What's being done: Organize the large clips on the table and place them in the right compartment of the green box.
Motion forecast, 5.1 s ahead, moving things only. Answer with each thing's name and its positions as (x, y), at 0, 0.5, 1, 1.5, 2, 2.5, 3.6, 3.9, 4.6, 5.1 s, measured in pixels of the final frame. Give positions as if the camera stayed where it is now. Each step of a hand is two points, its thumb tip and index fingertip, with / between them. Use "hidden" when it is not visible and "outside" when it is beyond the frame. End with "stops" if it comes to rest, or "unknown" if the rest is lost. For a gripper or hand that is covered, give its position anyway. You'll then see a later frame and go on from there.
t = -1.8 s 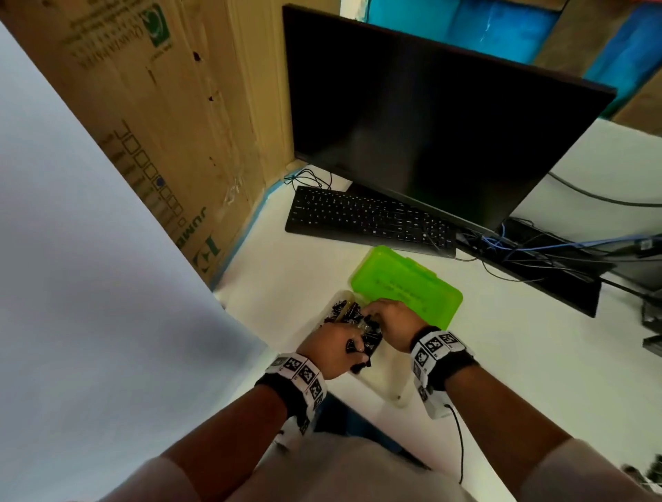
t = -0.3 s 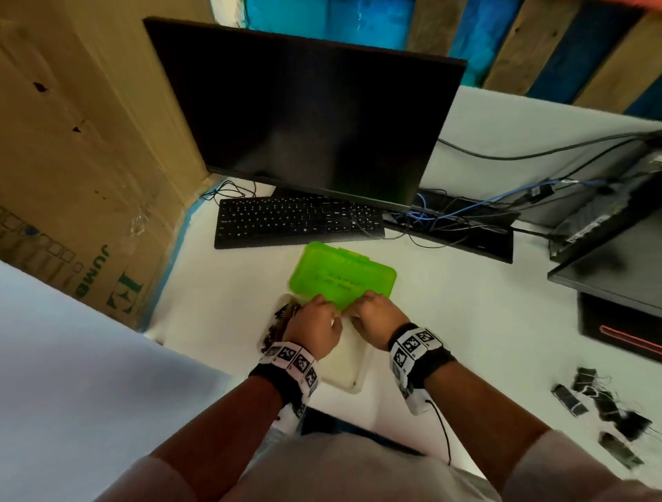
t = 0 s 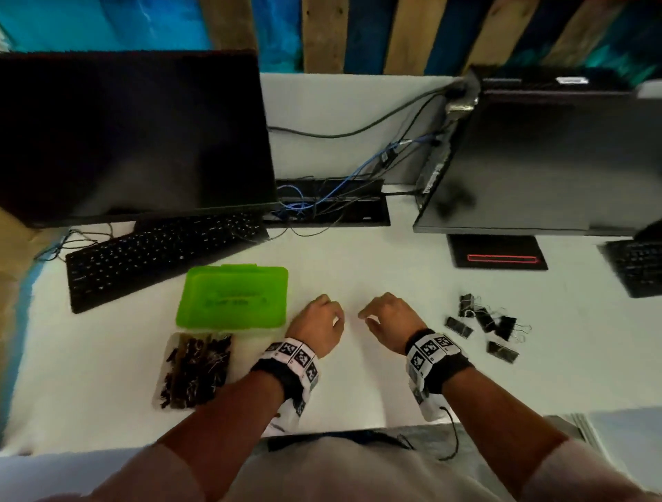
bunch of large black binder clips: (462, 316) (462, 316) (465, 320) (419, 325) (295, 364) (266, 390) (259, 393) hidden hidden hidden
bunch of large black binder clips: (494, 336) (494, 336) (484, 339) (444, 343) (302, 328) (275, 364) hidden hidden hidden hidden
single large black binder clip: (506, 328) (506, 328) (506, 328) (506, 328) (506, 328) (506, 328) (506, 328) (506, 328) (382, 322) (276, 335)
left hand: (341, 321)/(343, 322) (448, 331)/(462, 296) (460, 323)/(469, 320) (408, 318)/(420, 323) (284, 362)/(289, 359) (256, 379)/(263, 372) (252, 355)/(268, 347) (317, 327)/(327, 327) (383, 315)/(382, 299) (243, 314)/(254, 305)
right hand: (371, 317)/(359, 313) (498, 348)/(516, 312) (489, 336)/(483, 318) (444, 332)/(437, 327) (300, 323)/(297, 315) (262, 349)/(256, 354) (287, 346)/(276, 336) (395, 301)/(387, 292) (399, 313)/(393, 306) (285, 324)/(275, 322)

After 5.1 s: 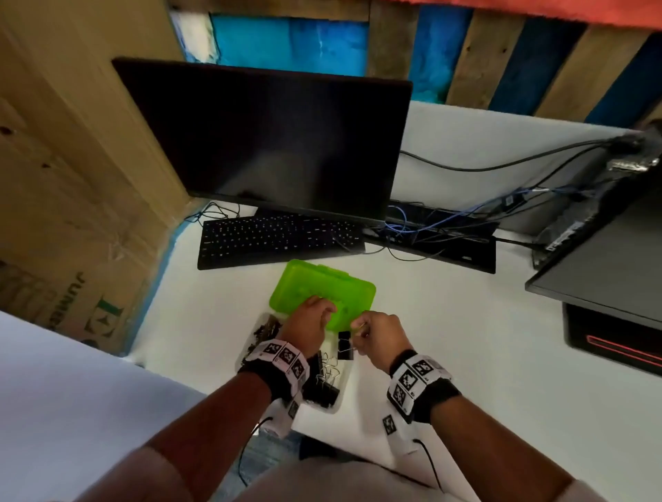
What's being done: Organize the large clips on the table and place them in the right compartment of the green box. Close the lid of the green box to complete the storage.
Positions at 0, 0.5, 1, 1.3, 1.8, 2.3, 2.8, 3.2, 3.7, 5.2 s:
plastic box with green hinged lid: (310, 333) (310, 332) (314, 334) (313, 329) (303, 353) (306, 352) (310, 345) (311, 343) (313, 340) (310, 325)
left hand: (323, 315)/(334, 311) (263, 304)/(267, 289) (278, 287)/(276, 280) (274, 257)/(283, 266) (266, 309)/(268, 311) (264, 337)/(262, 351) (279, 341)/(280, 365) (283, 340)/(284, 354) (288, 346)/(287, 362) (277, 362)/(276, 317)
right hand: (359, 338)/(351, 334) (331, 346)/(316, 327) (360, 335)/(364, 323) (363, 325)/(362, 323) (375, 351)/(359, 345) (336, 359)/(356, 333) (326, 412)/(312, 362) (326, 403)/(318, 354) (327, 400)/(317, 359) (303, 370)/(310, 346)

